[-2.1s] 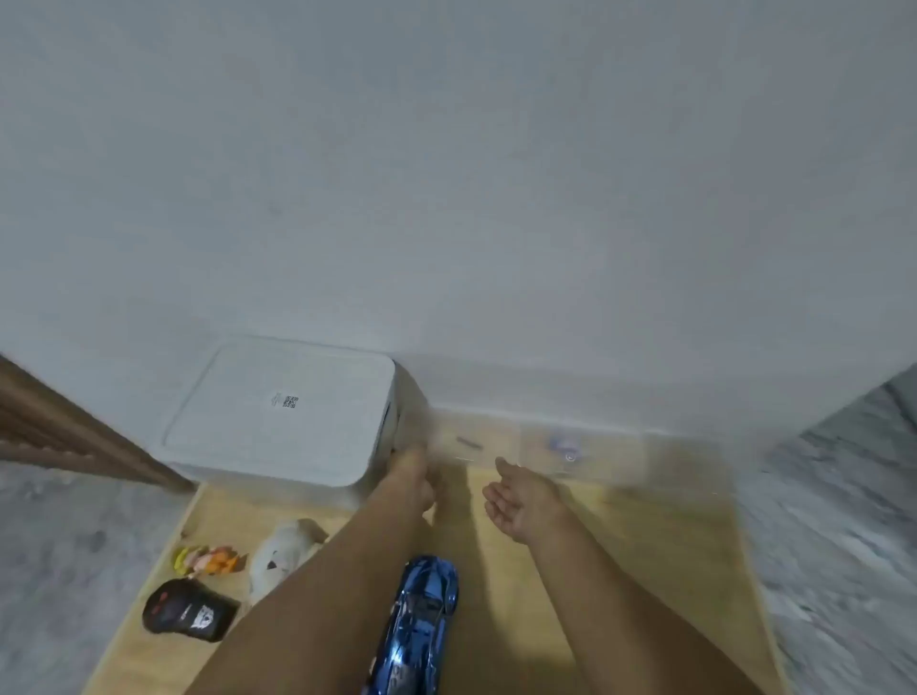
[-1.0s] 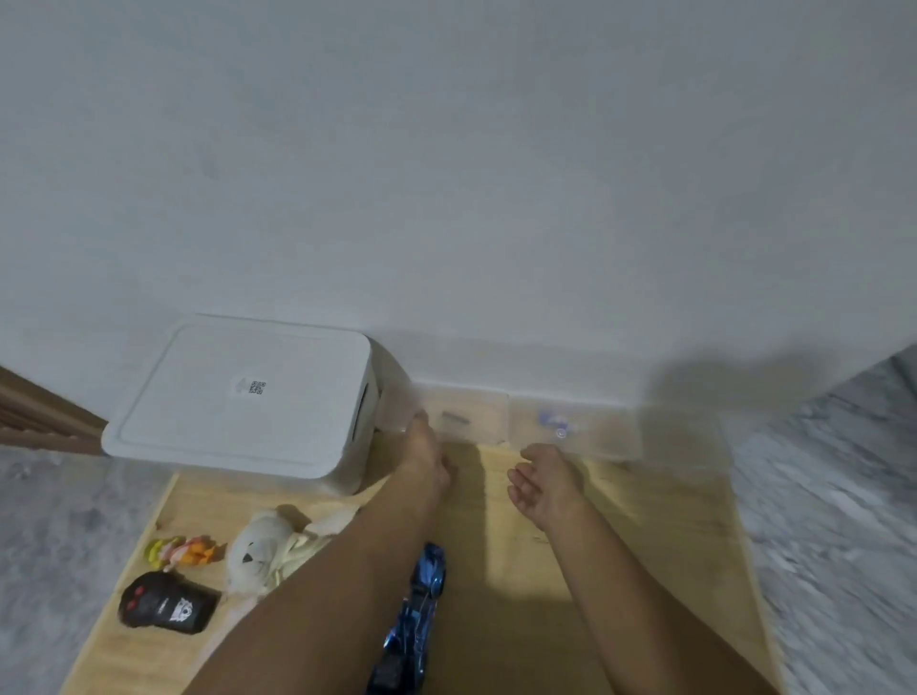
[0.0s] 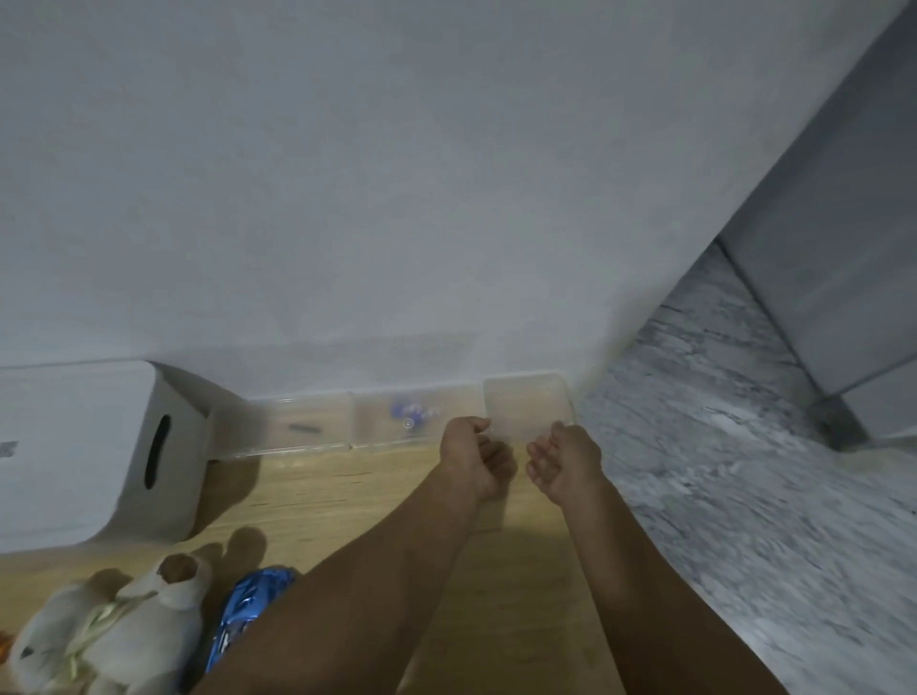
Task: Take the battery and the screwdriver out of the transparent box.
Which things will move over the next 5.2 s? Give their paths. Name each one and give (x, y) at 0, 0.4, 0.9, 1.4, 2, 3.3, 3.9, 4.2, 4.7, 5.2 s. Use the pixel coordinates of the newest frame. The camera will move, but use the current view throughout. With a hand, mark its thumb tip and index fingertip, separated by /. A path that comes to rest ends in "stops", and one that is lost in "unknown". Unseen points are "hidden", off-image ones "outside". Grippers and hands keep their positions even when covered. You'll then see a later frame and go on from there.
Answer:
left hand: (494, 432)/(490, 437) (482, 418)/(496, 432) (488, 419)/(497, 434) (488, 419)/(497, 434) (392, 435)/(400, 448) (322, 423)/(353, 455) (251, 463)/(255, 455) (250, 458)/(247, 446) (224, 430)/(255, 433) (272, 498)/(239, 440)
right hand: (548, 426)/(539, 429) (550, 431)/(540, 431) (543, 421)/(531, 439) (535, 419)/(531, 433) (467, 417)/(477, 442) (442, 403)/(442, 429) (314, 445)/(323, 456) (313, 446)/(315, 454) (304, 425)/(306, 430) (289, 445)/(300, 428)

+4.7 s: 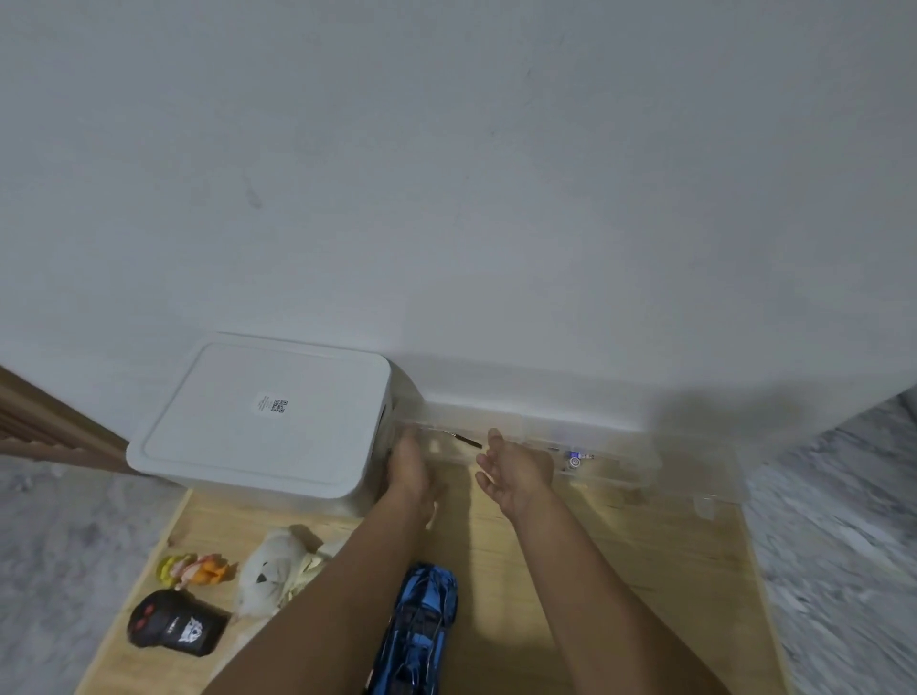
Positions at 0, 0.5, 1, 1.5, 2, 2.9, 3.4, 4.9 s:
small black screwdriver: (467, 440) (467, 440) (455, 437) (453, 433) (490, 511) hidden hidden hidden
left hand: (424, 428)/(442, 436) (452, 499)/(425, 439) (449, 503)/(427, 443) (435, 503)/(424, 444) (432, 497)/(429, 448) (538, 515)/(551, 466) (529, 502)/(550, 424) (532, 493)/(551, 463)
right hand: (487, 439)/(488, 444) (470, 454)/(478, 441) (461, 444)/(457, 442) (463, 445)/(452, 437) (504, 522)/(490, 516) (598, 471)/(595, 449) (576, 457)/(570, 456) (584, 464)/(577, 456)

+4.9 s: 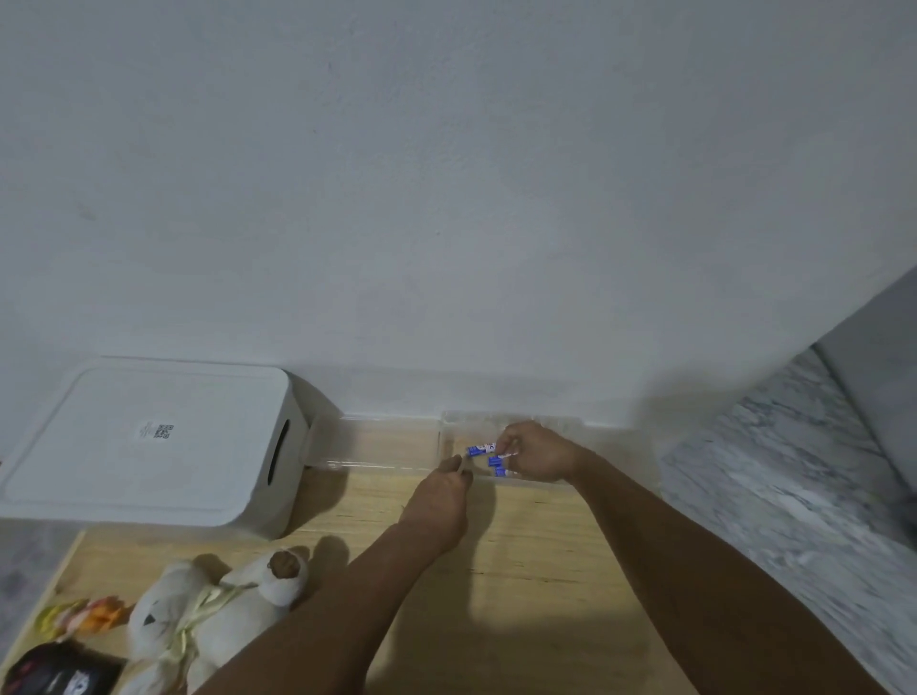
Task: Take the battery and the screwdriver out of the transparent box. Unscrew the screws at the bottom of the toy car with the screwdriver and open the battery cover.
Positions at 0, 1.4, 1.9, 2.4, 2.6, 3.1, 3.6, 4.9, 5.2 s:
blue AA battery: (497, 464) (449, 533) stops
blue AA battery: (480, 450) (480, 450) (474, 451) (480, 510) (474, 517) (469, 524) stops
left hand: (447, 497)/(468, 464) (442, 476)/(454, 430) (462, 482)/(456, 428) (446, 492)/(458, 428) (444, 492)/(459, 432) (446, 491)/(455, 442) (439, 481)/(447, 443) (421, 531)/(404, 444) (405, 520)/(405, 444)
right hand: (503, 462)/(496, 455) (502, 481)/(493, 475) (474, 448)/(475, 447) (487, 522)/(481, 519) (479, 520)/(479, 524) (442, 539)/(445, 531) (474, 519)/(481, 512) (482, 525)/(473, 446) (496, 526)/(486, 449)

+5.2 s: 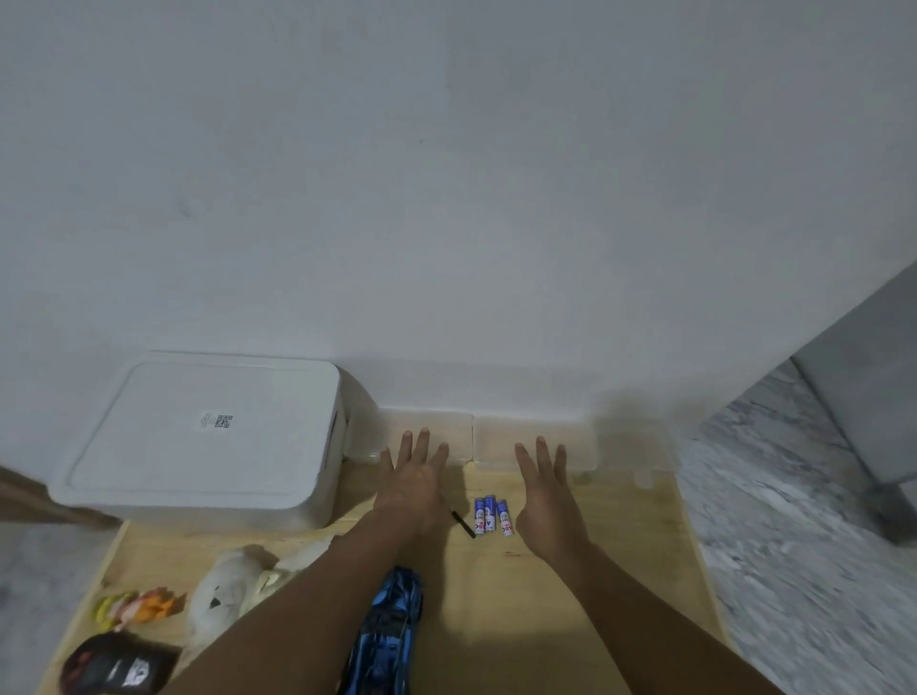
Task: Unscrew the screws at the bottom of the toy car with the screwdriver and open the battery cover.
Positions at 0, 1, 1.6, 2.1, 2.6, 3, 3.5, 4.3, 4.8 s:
blue toy car: (387, 633) (387, 633) (387, 633) (387, 633) (387, 633) (386, 598) (399, 587) (421, 483) (433, 478)
small black screwdriver: (461, 523) (461, 523) (461, 523) (461, 523) (461, 523) (444, 506) (449, 523) (479, 437) (473, 424)
clear plastic box with hinged lid: (534, 443) (582, 468) stops
left hand: (447, 506)/(442, 435) (459, 497)/(457, 436) (465, 502)/(459, 438) (453, 508)/(452, 470) (352, 631)/(340, 617) (417, 633)/(368, 599) (421, 621)/(377, 580) (430, 501)/(438, 486) (440, 478)/(426, 438)
right hand: (531, 510)/(520, 438) (538, 507)/(523, 443) (549, 513)/(537, 443) (537, 527)/(521, 490) (417, 589)/(415, 556) (456, 546)/(447, 525) (484, 525)/(466, 515) (492, 442)/(507, 426) (485, 430)/(495, 431)

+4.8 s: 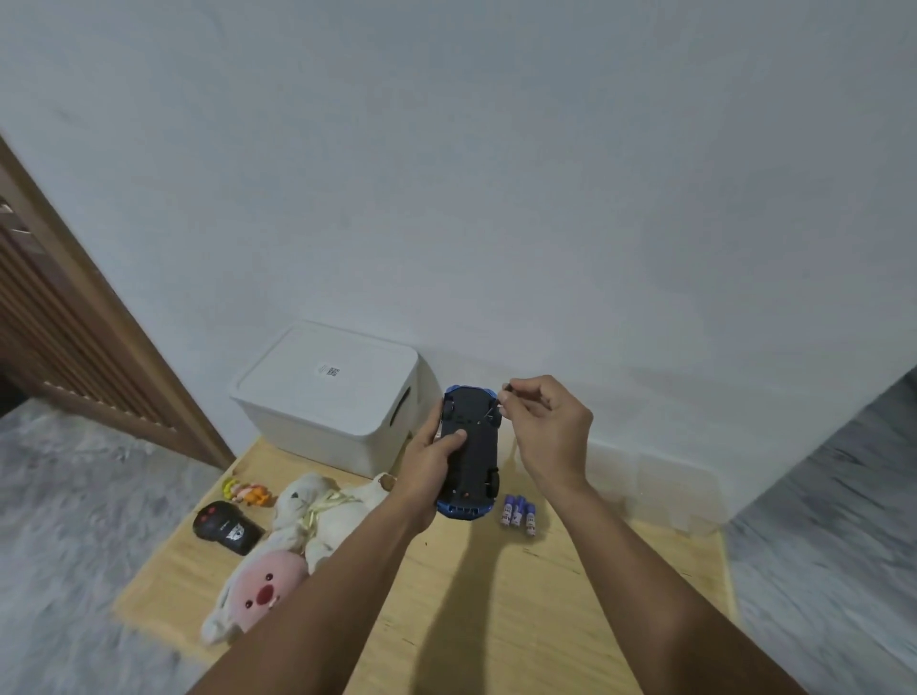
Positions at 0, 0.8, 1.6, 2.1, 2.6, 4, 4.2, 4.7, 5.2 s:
right hand: (504, 396)/(507, 393) (498, 399)/(499, 393) (500, 397)/(503, 393) (501, 392)/(500, 387) (501, 390)/(499, 377) (523, 381)/(511, 360) (513, 389)/(499, 383) (511, 385)/(515, 369) (509, 387)/(511, 373)

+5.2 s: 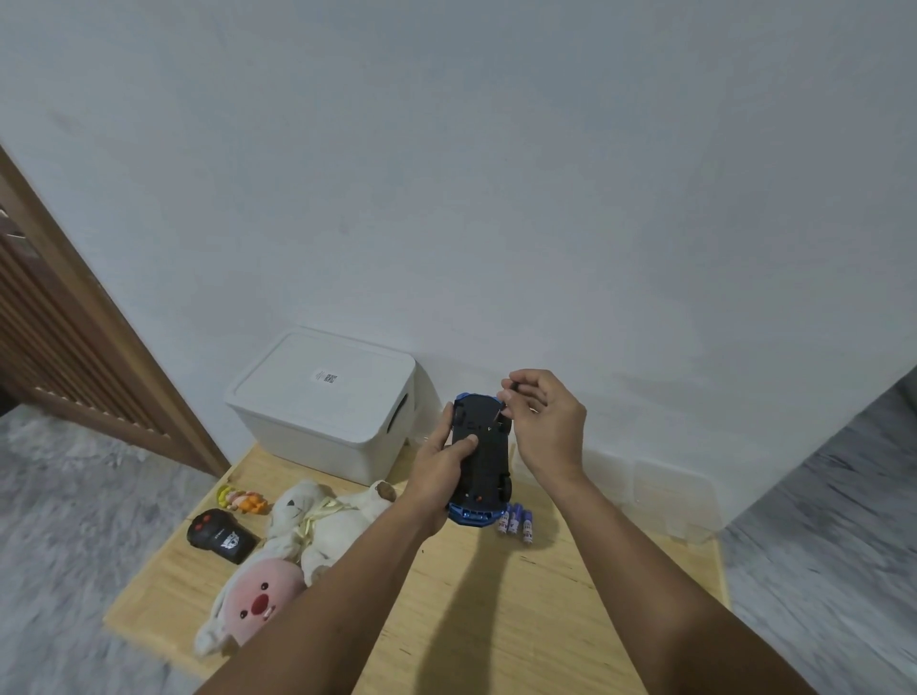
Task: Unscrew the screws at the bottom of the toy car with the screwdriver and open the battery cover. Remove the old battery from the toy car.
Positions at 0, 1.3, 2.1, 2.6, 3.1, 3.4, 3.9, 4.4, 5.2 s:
blue toy car: (479, 460) (472, 469) (441, 501) (444, 519) (463, 535) (462, 540) (445, 544) (455, 546) (465, 538)
small black screwdriver: (506, 404) hidden hidden hidden hidden hidden hidden hidden (569, 576)
black battery cover: (480, 459) (475, 467) (445, 498) (448, 516) (465, 529) (465, 533) (517, 540) (539, 584) (542, 584)
left hand: (477, 437)/(461, 402) (473, 449)/(459, 408) (440, 482)/(428, 444) (443, 498)/(424, 464) (447, 507)/(452, 475) (450, 513)/(451, 480) (433, 523)/(451, 500) (441, 524)/(460, 499) (451, 515)/(470, 488)
right hand: (507, 395)/(509, 380) (490, 434)/(486, 434) (511, 545)/(499, 526) (515, 567)/(507, 572) (480, 504)/(470, 496) (468, 517)/(464, 505) (523, 523)/(529, 519) (557, 566)/(562, 560) (556, 541)/(559, 536)

